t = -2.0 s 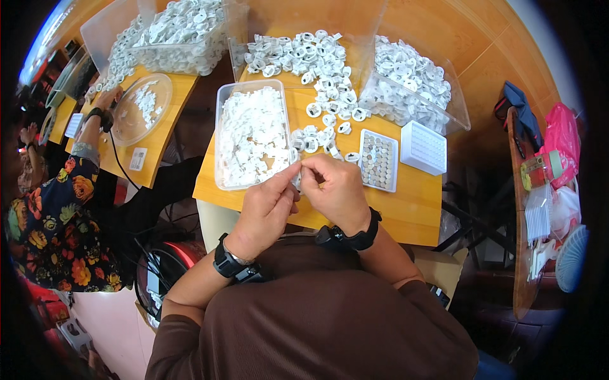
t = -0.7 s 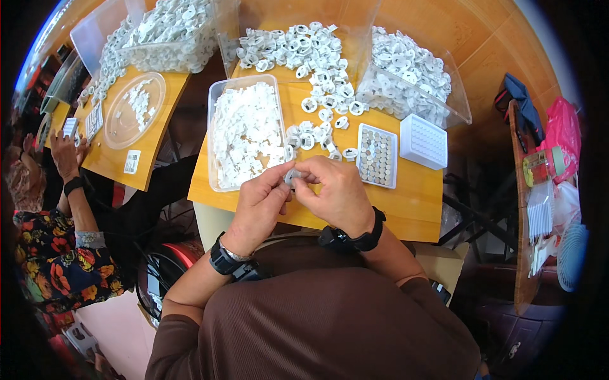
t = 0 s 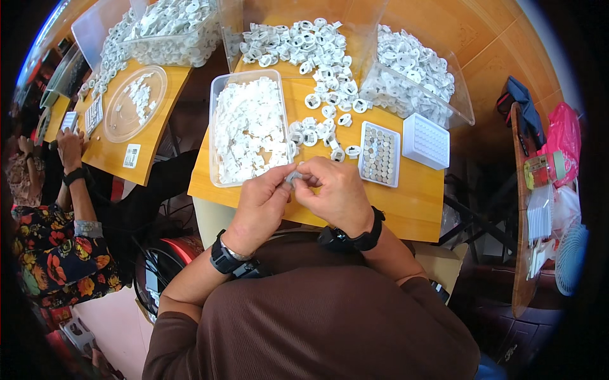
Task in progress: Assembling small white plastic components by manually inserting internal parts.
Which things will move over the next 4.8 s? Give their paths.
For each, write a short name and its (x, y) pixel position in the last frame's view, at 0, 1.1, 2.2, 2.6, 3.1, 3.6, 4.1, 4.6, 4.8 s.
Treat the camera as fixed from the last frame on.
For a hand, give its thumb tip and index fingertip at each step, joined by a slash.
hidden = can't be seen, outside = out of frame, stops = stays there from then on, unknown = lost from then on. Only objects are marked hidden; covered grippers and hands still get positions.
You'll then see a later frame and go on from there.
round white plastic housing: (294, 178) (278, 180) hidden hidden hidden hidden hidden hidden hidden
round white plastic housing: hidden hidden hidden hidden hidden (333, 120) (301, 155) (300, 160) (301, 162)
left hand: (287, 184)/(296, 168) (268, 182)/(279, 175) (271, 180)/(279, 154) (277, 181)/(285, 165) (275, 180)/(283, 166) (285, 176)/(295, 158) (294, 163)/(301, 141) (291, 163)/(306, 145) (289, 165)/(307, 147)
right hand: (298, 181)/(302, 175) (285, 191)/(288, 175) (442, 82)/(440, 69) (379, 129)/(375, 127) (325, 138)/(330, 133) (336, 119)/(338, 121) (317, 146)/(311, 152) (316, 161)/(316, 164) (315, 167)/(316, 169)

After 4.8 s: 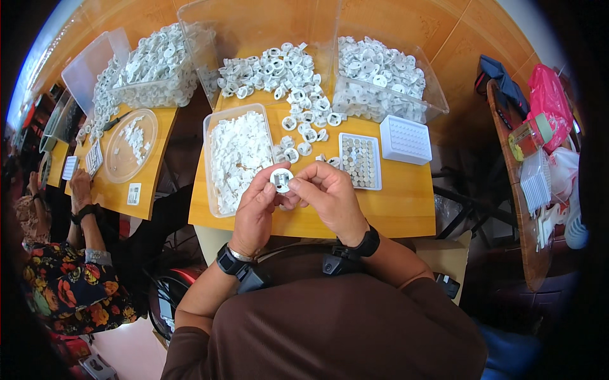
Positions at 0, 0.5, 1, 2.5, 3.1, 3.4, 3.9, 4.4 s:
round white plastic housing: (282, 180) (294, 201) (298, 199) (290, 195) (287, 198) (284, 197) (277, 194) (282, 192)
small silver button battery: hidden hidden hidden (291, 196) (287, 200) (284, 199) stops
left hand: (271, 184)/(287, 166) (278, 189)/(294, 189) (282, 194)/(297, 192) (278, 198)/(289, 189) (278, 198)/(287, 195) (270, 195)/(283, 192) (261, 194)/(277, 190) (268, 195)/(280, 188)
right hand: (294, 182)/(296, 185) (297, 189)/(295, 187) (302, 188)/(306, 178) (303, 196)/(304, 192) (309, 190)/(309, 186) (350, 157)/(351, 155) (350, 158)/(351, 159) (328, 170)/(331, 166)

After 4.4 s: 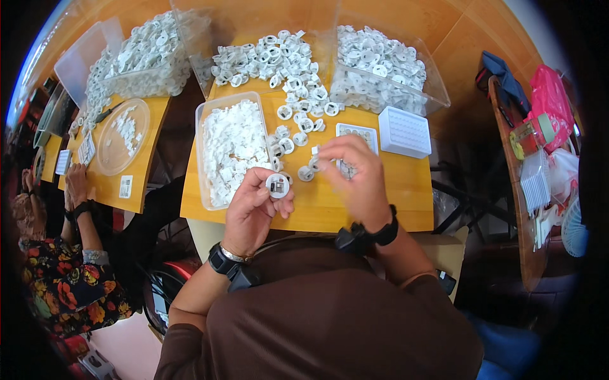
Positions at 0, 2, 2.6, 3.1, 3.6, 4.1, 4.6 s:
round white plastic housing: (277, 185) (213, 167) (211, 173) (233, 175) (240, 181) (251, 182) (259, 188)
small white plastic cover: hidden hidden hidden (258, 158) (257, 175) (259, 177) (256, 182)
left hand: (262, 188)/(275, 180) (199, 169)/(211, 160) (198, 174)/(209, 168) (216, 175)/(231, 168) (220, 178)/(237, 172) (234, 180)/(251, 175) (244, 183)/(258, 182)
right hand: (326, 162)/(329, 158) (278, 161)/(281, 157) (256, 171)/(258, 172) (259, 149)/(261, 149) (262, 181)/(257, 172) (267, 173)/(265, 168) (263, 181)/(265, 181)

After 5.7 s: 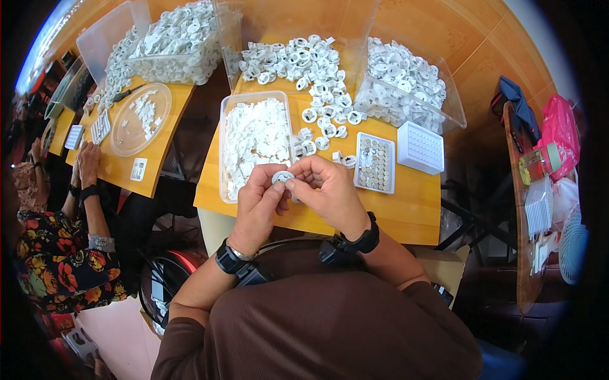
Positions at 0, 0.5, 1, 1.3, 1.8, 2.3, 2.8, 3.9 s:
round white plastic housing: (283, 179) (286, 180) (295, 180) (294, 183) (282, 186) (279, 192) (412, 71) hidden
left hand: (281, 182)/(286, 173) (283, 190)/(288, 171) (281, 193)/(291, 168) (280, 194)/(290, 172) (276, 191)/(284, 182) (269, 195)/(280, 188) (273, 198)/(275, 164) (280, 188)/(291, 163)
right hand: (291, 181)/(290, 178) (292, 180)/(293, 175) (296, 186)/(299, 176) (296, 187)/(301, 180) (292, 195)/(291, 184) (287, 199)/(288, 190) (424, 85)/(424, 72) (334, 149)/(339, 152)

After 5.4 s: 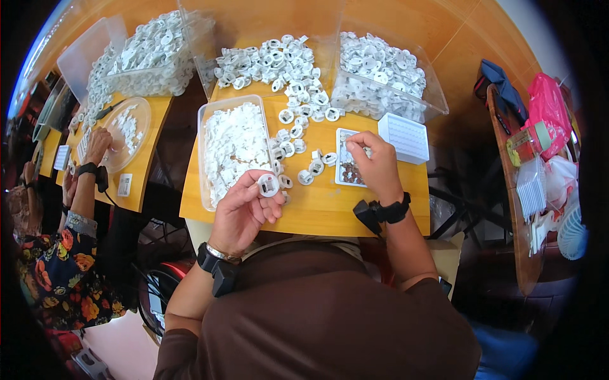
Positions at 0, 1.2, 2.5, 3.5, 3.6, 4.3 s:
round white plastic housing: (268, 185) (276, 199) (275, 194) (275, 191) (276, 191) (282, 193)
left hand: (251, 183)/(267, 177) (269, 193)/(278, 195) (261, 189)/(273, 190) (262, 188)/(276, 184) (263, 188)/(277, 184) (269, 187)/(284, 189)
right hand: (351, 145)/(350, 143) (289, 197)/(287, 193) (358, 151)/(358, 153) (283, 193)/(286, 187) (283, 194)/(286, 187) (288, 189)/(292, 185)

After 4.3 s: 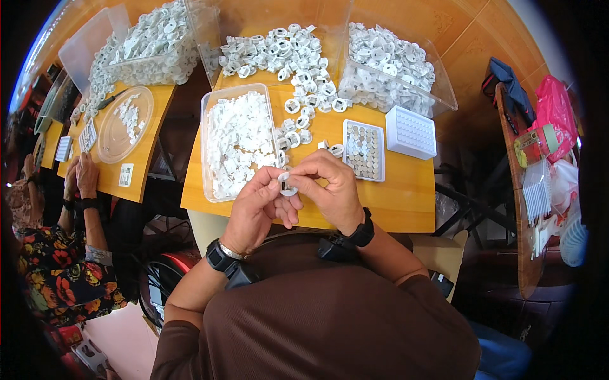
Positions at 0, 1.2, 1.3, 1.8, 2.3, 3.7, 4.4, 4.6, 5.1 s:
round white plastic housing: (287, 184) (274, 174) (273, 173) (259, 147) (216, 146) (222, 224) (222, 238) (235, 233) (283, 191)
left hand: (275, 178)/(289, 180) (274, 174)/(272, 164) (274, 175)/(273, 164) (262, 151)/(264, 146) (201, 146)/(218, 141) (203, 226)/(225, 224) (203, 236)/(223, 235) (213, 228)/(236, 227) (262, 189)/(283, 184)
right hand: (293, 180)/(298, 177) (281, 176)/(272, 174) (280, 175)/(272, 175) (275, 152)/(268, 154) (299, 160)/(292, 158) (290, 248)/(290, 244) (289, 257)/(286, 255) (299, 271)/(296, 269) (303, 199)/(301, 191)

